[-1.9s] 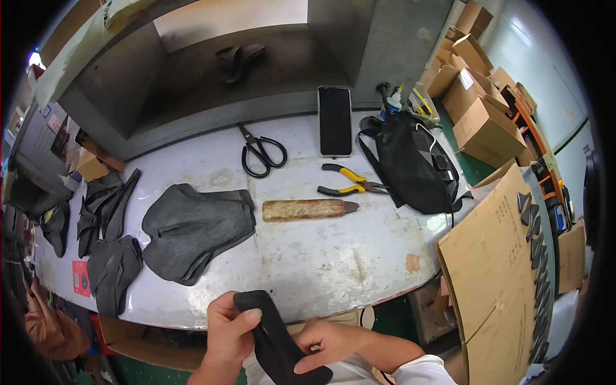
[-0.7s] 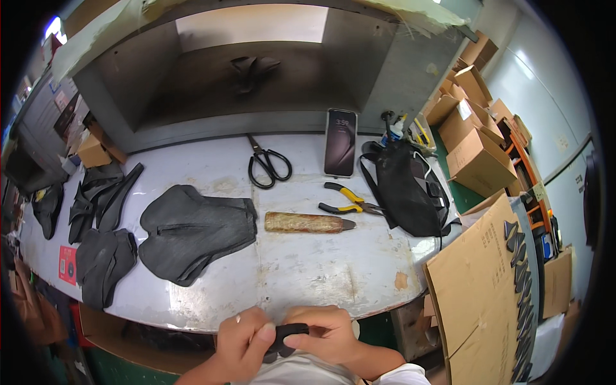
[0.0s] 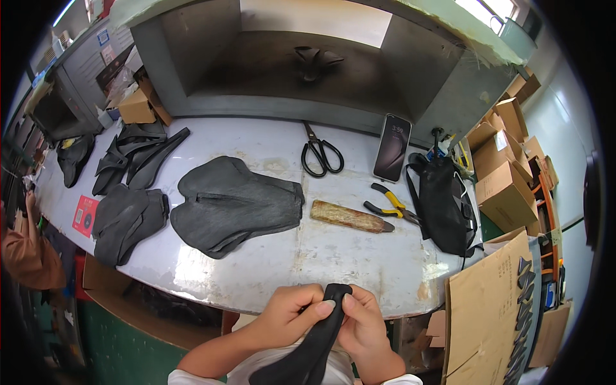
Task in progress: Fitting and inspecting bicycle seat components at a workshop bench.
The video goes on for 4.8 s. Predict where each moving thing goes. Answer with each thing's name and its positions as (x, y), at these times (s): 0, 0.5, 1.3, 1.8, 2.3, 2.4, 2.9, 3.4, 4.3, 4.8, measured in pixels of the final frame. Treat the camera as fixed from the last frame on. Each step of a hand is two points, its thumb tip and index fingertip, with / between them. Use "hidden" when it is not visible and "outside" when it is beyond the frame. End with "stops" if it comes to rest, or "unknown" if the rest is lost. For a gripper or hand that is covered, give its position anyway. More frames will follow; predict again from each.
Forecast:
black covered bicycle saddle: (313, 348) (294, 313) (312, 294) (259, 308) (260, 316) (259, 322) (260, 341) (267, 347) (273, 321) (321, 329)
left hand: (330, 304)/(317, 314) (308, 306)/(301, 310) (328, 340)/(329, 342) (311, 343)/(309, 324) (285, 318)/(284, 302) (287, 302)/(286, 288) (295, 328)/(294, 318) (301, 334)/(294, 326) (294, 296)/(303, 294) (255, 286)/(282, 291)
right hand: (345, 297)/(336, 294) (320, 333)/(317, 307) (331, 311)/(322, 287) (354, 298)/(385, 272) (311, 324)/(318, 311) (309, 323)/(315, 318) (318, 318)/(315, 336) (324, 314)/(321, 326) (331, 310)/(319, 329) (372, 304)/(358, 318)

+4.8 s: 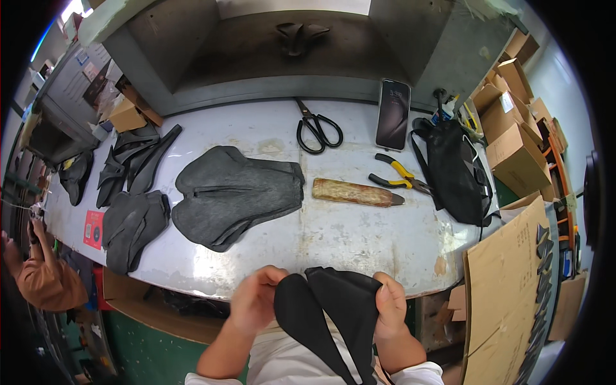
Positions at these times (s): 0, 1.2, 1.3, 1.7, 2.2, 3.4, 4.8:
black covered bicycle saddle: (330, 318) (333, 314) (329, 313) (319, 333) (328, 319) (337, 292) hidden
left hand: (258, 278)/(287, 280) (317, 304)/(306, 314) (315, 302)/(307, 313) (309, 307)/(310, 315) (312, 299)/(310, 316) (336, 304)/(334, 301) (283, 322)/(275, 321)
right hand: (384, 288)/(370, 302) (324, 328)/(332, 300) (324, 326)/(329, 299) (328, 329)/(328, 290) (340, 318)/(348, 274) (356, 276)/(370, 238) (478, 269)/(475, 255)

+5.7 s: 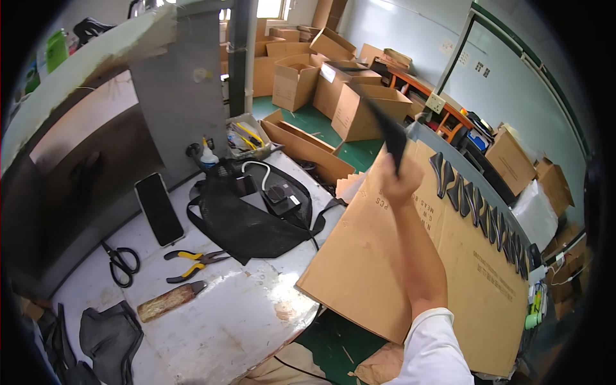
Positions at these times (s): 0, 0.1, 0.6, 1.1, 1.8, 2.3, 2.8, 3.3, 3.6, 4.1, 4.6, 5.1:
black split saddle shell: (390, 132) (320, 213) outside (191, 379) outside (180, 380) (180, 380) (180, 380) (180, 380) (180, 380) hidden hidden
black leather saddle cover: (110, 342) (110, 342) (110, 342) (110, 342) (110, 342) (105, 345) (104, 344) hidden outside outside outside outside
left hand: outside outside outside/(138, 372) (167, 380)/(146, 369) (126, 346)/(126, 344) (127, 346)/(126, 343) (80, 350)/(82, 348) unknown
right hand: (381, 159)/(387, 173) (316, 228)/(333, 233) outside outside outside (147, 349)/(134, 342) (150, 343)/(138, 338) (153, 365)/(142, 360) outside outside (233, 368)/(249, 371) (230, 369)/(243, 370)

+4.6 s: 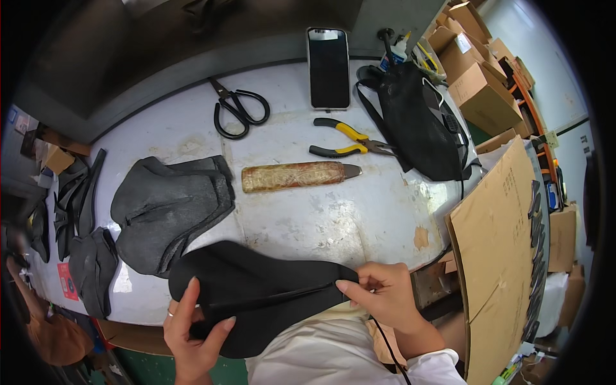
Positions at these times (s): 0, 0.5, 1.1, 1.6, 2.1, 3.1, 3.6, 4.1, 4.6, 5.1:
black split saddle shell: hidden hidden (245, 286) (297, 316) (322, 330) (391, 283) (406, 290) (401, 308) (397, 323) (380, 297)
black leather saddle cover: (252, 296) (249, 296) (253, 309) (279, 376) (268, 327) (388, 350) (388, 358) (385, 354) (384, 365) (389, 346)
left hand: (225, 327)/(189, 282) (224, 328)/(187, 278) (208, 322)/(178, 292) outside (212, 336)/(199, 328) (270, 334)/(277, 331) (286, 343)/(295, 340) (281, 352)/(289, 346) (295, 359)/(300, 350) (297, 357)/(311, 329)
right hand: (343, 284)/(359, 293) (337, 284)/(352, 289) (337, 292)/(341, 285) (339, 317)/(304, 287) (377, 348)/(376, 330) (353, 326)/(335, 316) (321, 344)/(319, 346) (309, 356)/(311, 341) (316, 357)/(314, 354) (287, 351)/(281, 335)

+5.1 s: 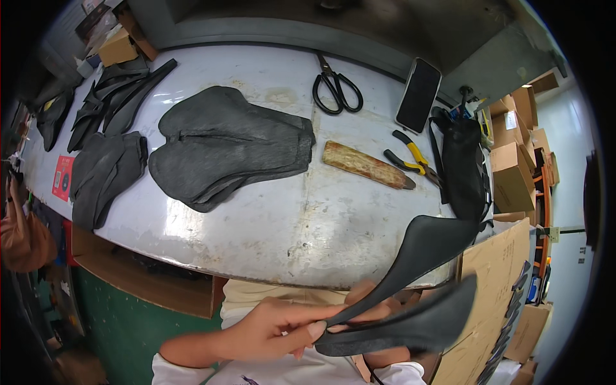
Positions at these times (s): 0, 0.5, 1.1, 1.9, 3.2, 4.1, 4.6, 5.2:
black split saddle shell: (409, 284) (398, 291) (386, 280) (353, 286) (343, 317) (329, 336) (344, 324) (347, 269)
black leather saddle cover: (395, 337) (398, 335) (393, 308) (374, 306) (349, 360) (326, 365) (340, 348) (306, 244)
left hand: (320, 327)/(340, 302) (302, 329)/(322, 304) (304, 338)/(324, 305) (320, 286)/(300, 234) (326, 350)/(331, 272) (328, 341)/(340, 317) (328, 335)/(343, 306) (301, 281)/(264, 203)
right hand: (310, 320)/(316, 300) (336, 319)/(341, 295) (349, 306)/(343, 299) (304, 317)/(301, 304) (349, 315)/(356, 314) (332, 351)/(352, 341) (340, 344)/(361, 298) (383, 296)/(363, 298)

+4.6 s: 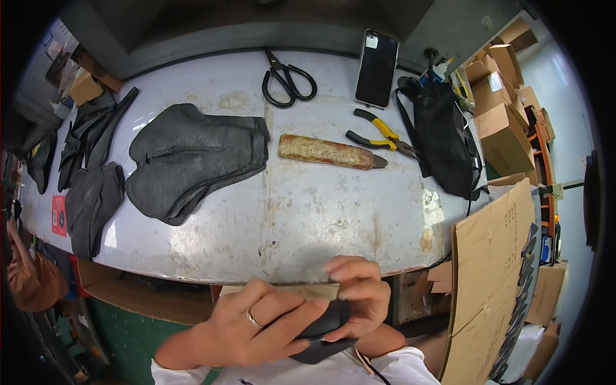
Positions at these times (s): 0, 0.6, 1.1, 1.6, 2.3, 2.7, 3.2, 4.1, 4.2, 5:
black split saddle shell: (322, 322) (323, 264) (303, 287) (314, 315) (303, 333) (294, 346) (303, 349) (330, 333) (333, 333) (340, 310)
black leather saddle cover: (320, 348) (276, 242) (300, 307) (338, 305) (334, 311) (339, 316) (345, 319) (355, 296) (358, 297) (369, 276)
left hand: (308, 334)/(317, 304) (277, 280)/(224, 206) (276, 310)/(255, 287) (260, 320)/(247, 267) (298, 339)/(322, 289) (302, 342)/(328, 299) (307, 338)/(329, 306) (299, 337)/(324, 303) (300, 336)/(325, 304) (302, 330)/(312, 286)
right hand: (322, 343)/(341, 294) (368, 289)/(349, 292) (330, 310)/(329, 304) (350, 259)/(329, 265) (340, 309)/(322, 295) (331, 303)/(327, 296) (324, 311)/(329, 306) (319, 311)/(317, 303) (324, 310)/(319, 301) (313, 337)/(291, 307)

